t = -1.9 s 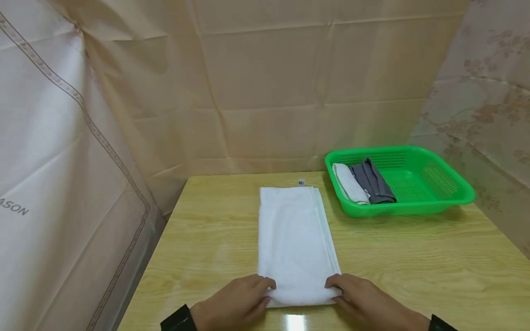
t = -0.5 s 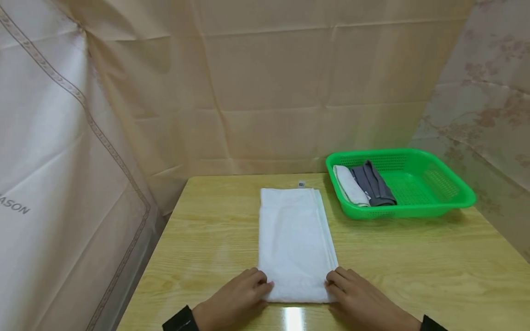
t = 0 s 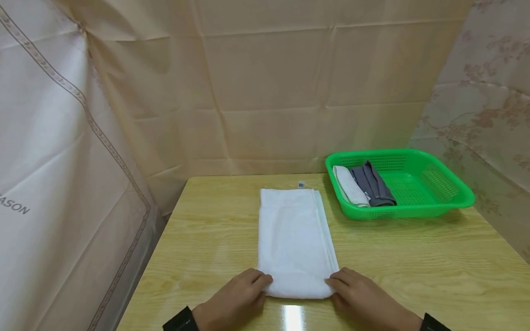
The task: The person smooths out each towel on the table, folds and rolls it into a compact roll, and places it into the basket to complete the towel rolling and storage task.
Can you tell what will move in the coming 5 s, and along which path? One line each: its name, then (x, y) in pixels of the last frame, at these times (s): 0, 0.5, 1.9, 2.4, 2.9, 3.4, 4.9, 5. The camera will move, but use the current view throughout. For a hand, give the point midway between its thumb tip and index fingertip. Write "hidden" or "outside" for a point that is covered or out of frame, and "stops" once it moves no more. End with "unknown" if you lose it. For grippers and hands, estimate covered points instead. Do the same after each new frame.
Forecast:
left hand: (268, 287) (269, 277) (266, 276) (268, 270) (271, 275) (269, 268) (270, 261) (270, 262)
right hand: (331, 289) (330, 279) (328, 278) (327, 271) (325, 280) (327, 274) (327, 263) (327, 265)

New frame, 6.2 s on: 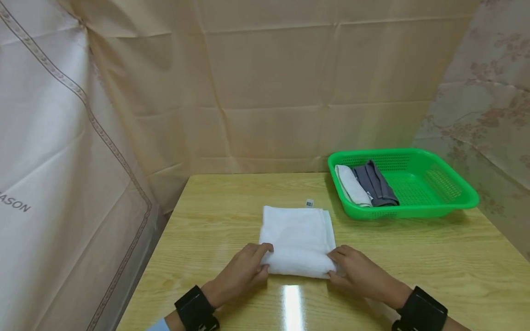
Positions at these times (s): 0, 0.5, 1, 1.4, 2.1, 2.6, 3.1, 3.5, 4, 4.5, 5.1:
large white towel: (298, 244) (298, 247) (297, 247) (296, 245) (298, 251) stops

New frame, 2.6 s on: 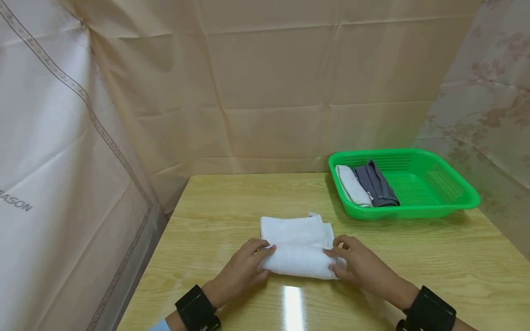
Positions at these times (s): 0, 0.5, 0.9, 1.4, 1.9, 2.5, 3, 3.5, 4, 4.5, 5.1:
left hand: (274, 259) (273, 257) (273, 253) (274, 252) (274, 262) (274, 253) (275, 252) (275, 259) (279, 250) (283, 246) (285, 245)
right hand: (327, 261) (327, 263) (326, 259) (327, 258) (324, 272) (327, 256) (326, 258) (313, 257) (311, 250) (312, 247) (303, 244)

